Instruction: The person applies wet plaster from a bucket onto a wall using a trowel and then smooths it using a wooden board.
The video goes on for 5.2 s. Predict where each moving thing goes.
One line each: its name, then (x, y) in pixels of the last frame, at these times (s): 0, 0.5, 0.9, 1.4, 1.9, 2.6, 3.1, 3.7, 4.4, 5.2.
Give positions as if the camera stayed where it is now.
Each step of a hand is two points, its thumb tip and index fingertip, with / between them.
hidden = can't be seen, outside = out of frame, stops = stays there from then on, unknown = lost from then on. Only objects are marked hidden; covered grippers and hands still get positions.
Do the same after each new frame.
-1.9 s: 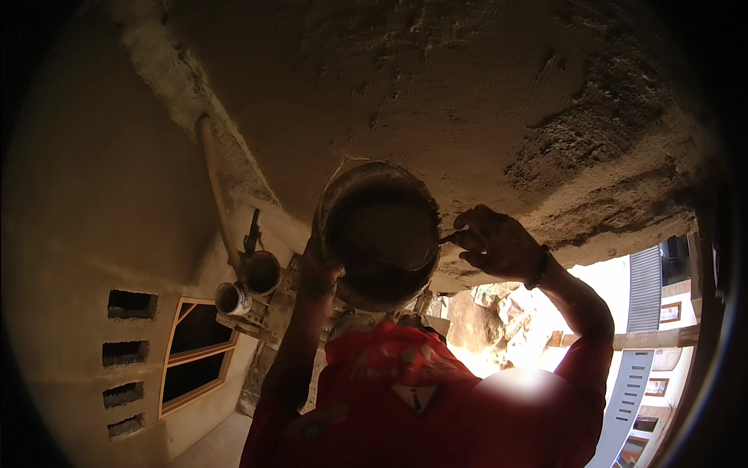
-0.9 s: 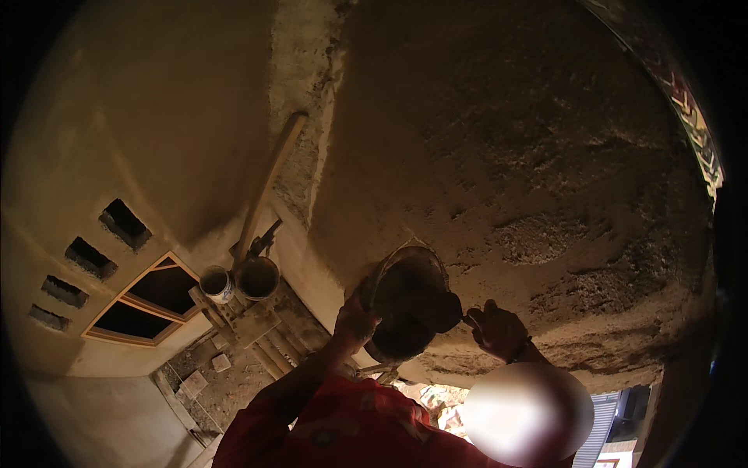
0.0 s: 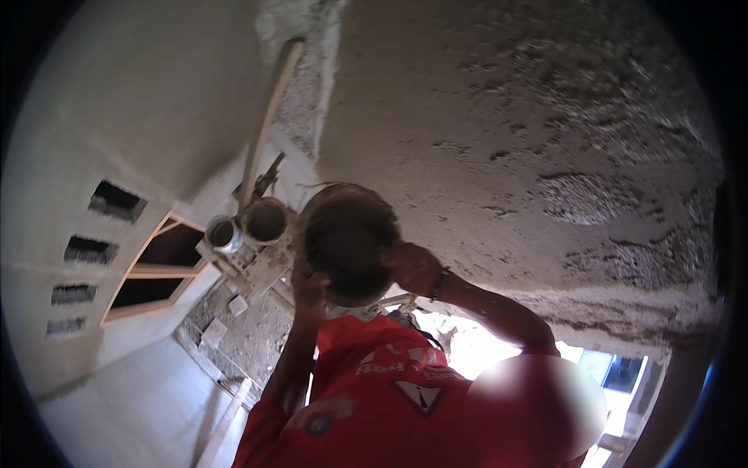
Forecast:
dark plaster bucket: (347, 245) (320, 252) (285, 268) (280, 257) (263, 271) (266, 265) stops
wooden-handled trowel: (381, 257) (349, 256) (306, 264) (294, 256) (274, 263) (277, 259) (277, 259) (277, 259) hidden hidden
long wooden screed board: (264, 121) (264, 121) (264, 121) (264, 121) (264, 121) (264, 134) (290, 143) (390, 214) (418, 227) (427, 198)
left hand: (322, 277)/(313, 255) (307, 286)/(300, 273) (287, 299)/(284, 296) (284, 282)/(280, 278) (282, 298)/(278, 294) (277, 294)/(271, 310) (250, 200)/(261, 195) (319, 180)/(321, 176) (358, 162)/(364, 150) (356, 119)/(362, 118)
right hand: (394, 267)/(384, 253) (435, 290)/(437, 283) (428, 318)/(435, 316) (423, 304)/(417, 301) (310, 194)/(316, 177) (257, 119)/(262, 113) (323, 126)/(315, 104) (473, 235)/(467, 208) (488, 297)/(477, 284) (490, 264)/(484, 261)

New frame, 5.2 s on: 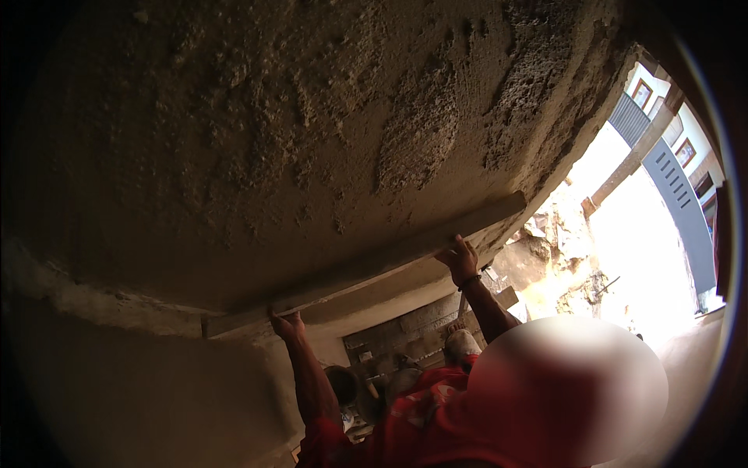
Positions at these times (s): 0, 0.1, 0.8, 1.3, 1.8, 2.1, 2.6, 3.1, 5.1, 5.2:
long wooden screed board: (368, 268) (371, 259) (372, 215) (381, 179) (347, 188) (351, 174) (366, 107) (310, 188) (317, 320) (315, 327)
left hand: (269, 307)/(270, 298) (264, 307)/(266, 297) (222, 282)/(225, 272) (198, 269)/(204, 250) (170, 280)/(178, 263) (160, 278)/(168, 262) (159, 228)/(177, 206) (131, 290)/(138, 276) (201, 421)/(197, 407) (205, 428)/(200, 415)
right hand: (458, 237)/(453, 238) (467, 223)/(461, 229) (500, 169)/(489, 172) (548, 116)/(533, 119) (491, 140)/(481, 146) (525, 119)/(499, 133) (554, 72)/(582, 32) (443, 140)/(417, 156) (444, 288)/(430, 292) (435, 296)/(420, 299)

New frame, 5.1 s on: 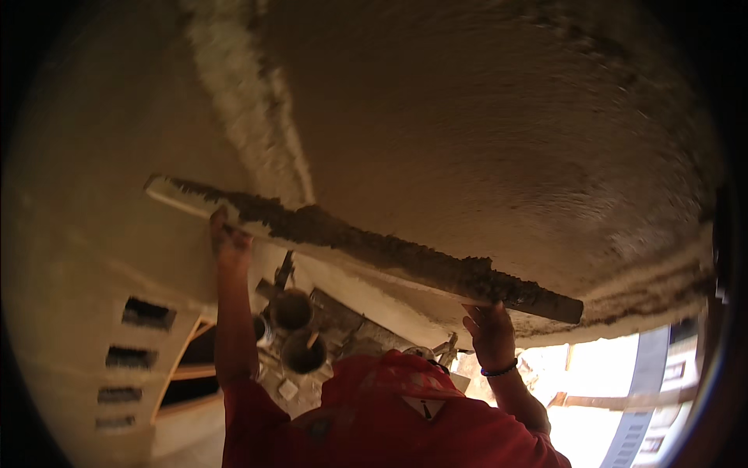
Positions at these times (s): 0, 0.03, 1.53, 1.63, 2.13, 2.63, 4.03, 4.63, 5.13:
long wooden screed board: (362, 249) (351, 254) (170, 439) (169, 427) (212, 373) (212, 379) (186, 394) (315, 281) (499, 215)
left hand: (221, 211)/(229, 200) (214, 219)/(223, 208) (178, 437)/(173, 430) (184, 421)/(179, 419) (238, 367)/(222, 374) (238, 370)/(218, 376) (212, 382)/(184, 375) (279, 240)/(274, 220) (322, 117)/(326, 111)
right hand: (502, 304)/(489, 299) (492, 303)/(479, 297) (377, 306)/(378, 305) (386, 303)/(387, 302) (406, 300)/(404, 298) (310, 336)/(300, 326) (358, 335)/(356, 327) (455, 339)/(440, 340) (604, 318)/(615, 323)

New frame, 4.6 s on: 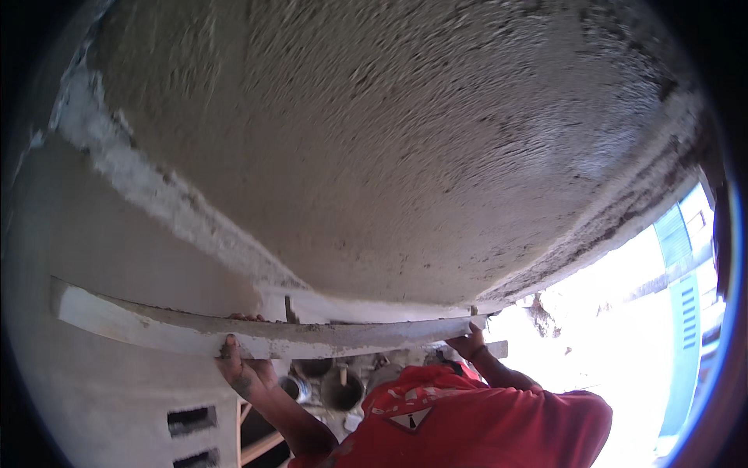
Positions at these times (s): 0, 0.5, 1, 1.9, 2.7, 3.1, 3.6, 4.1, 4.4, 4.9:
long wooden screed board: (298, 339) (425, 215) (368, 154) (294, 21) (279, 46) (354, 107) outside (390, 61) (441, 70) outside
left hand: (231, 337)/(223, 317) (216, 203)/(221, 192) (236, 150)/(240, 145) (114, 63)/(131, 67) (119, 68)/(131, 67) (233, 83)/(242, 97) (129, 11)/(149, 17) (193, 34)/(213, 48) (136, 72)/(151, 72) outside
right hand: (465, 323)/(453, 329) (602, 252)/(618, 248) (617, 208)/(636, 193) (616, 134)/(636, 112) (599, 159)/(617, 136) (622, 210)/(638, 193) (648, 147)/(664, 129) (633, 201)/(649, 179) (620, 180)/(638, 158) (690, 156)/(703, 141)

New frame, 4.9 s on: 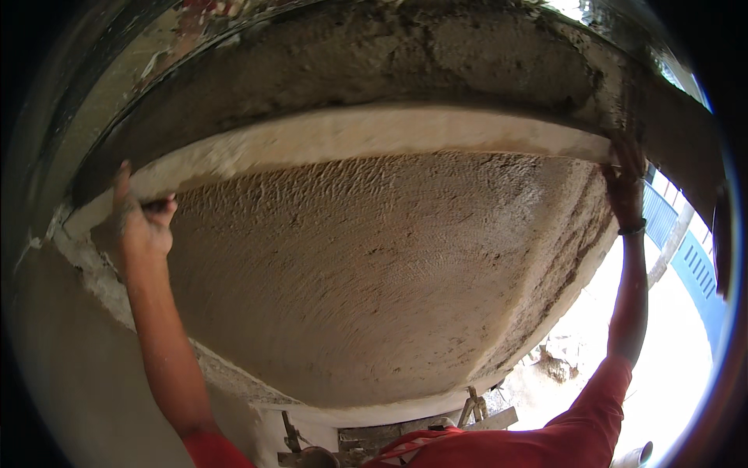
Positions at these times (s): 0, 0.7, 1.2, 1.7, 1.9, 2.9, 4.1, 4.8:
long wooden screed board: (345, 132) (334, 145) (325, 175) (370, 75) (373, 58) (373, 39) (275, 368) (234, 440)
left hand: (127, 163)/(143, 168) (111, 181)/(123, 184) (95, 217)/(103, 214) (111, 157)/(121, 162) (120, 139)/(128, 147) (125, 122)/(137, 129) (117, 373)/(124, 359) (136, 450)/(133, 433)
right hand: (607, 158)/(614, 132) (579, 166)/(586, 135) (528, 172)/(536, 140) (601, 112)/(608, 82) (611, 103)/(616, 77) (613, 88)/(617, 61) (501, 334)/(499, 313) (416, 375)/(399, 370)

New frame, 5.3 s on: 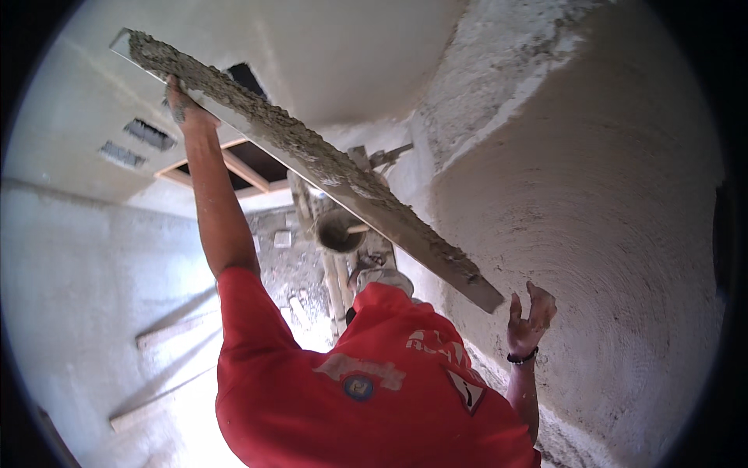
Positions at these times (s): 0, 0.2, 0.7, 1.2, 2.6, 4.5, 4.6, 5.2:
wooden-handled trowel: (354, 229) (354, 229) (354, 229) (354, 229) (351, 227) (349, 239) (347, 241) (369, 225)
long wooden screed board: (316, 167) (254, 177) (195, 193) (238, 184) (295, 224) (283, 247) (283, 247) (265, 228)
left hand: (174, 79)/(190, 64) (132, 121)/(143, 105) (158, 184)/(148, 176) (269, 199)/(236, 189) (278, 238)/(260, 218) (314, 251)/(316, 249) (314, 251)/(316, 250) (283, 238)/(275, 226)
right hand: (514, 297)/(527, 284) (497, 279)/(506, 265) (467, 265)/(468, 249) (468, 273)/(468, 259) (354, 231)/(358, 225) (365, 294)/(360, 262) (363, 295)/(357, 264) (374, 251)/(376, 234)

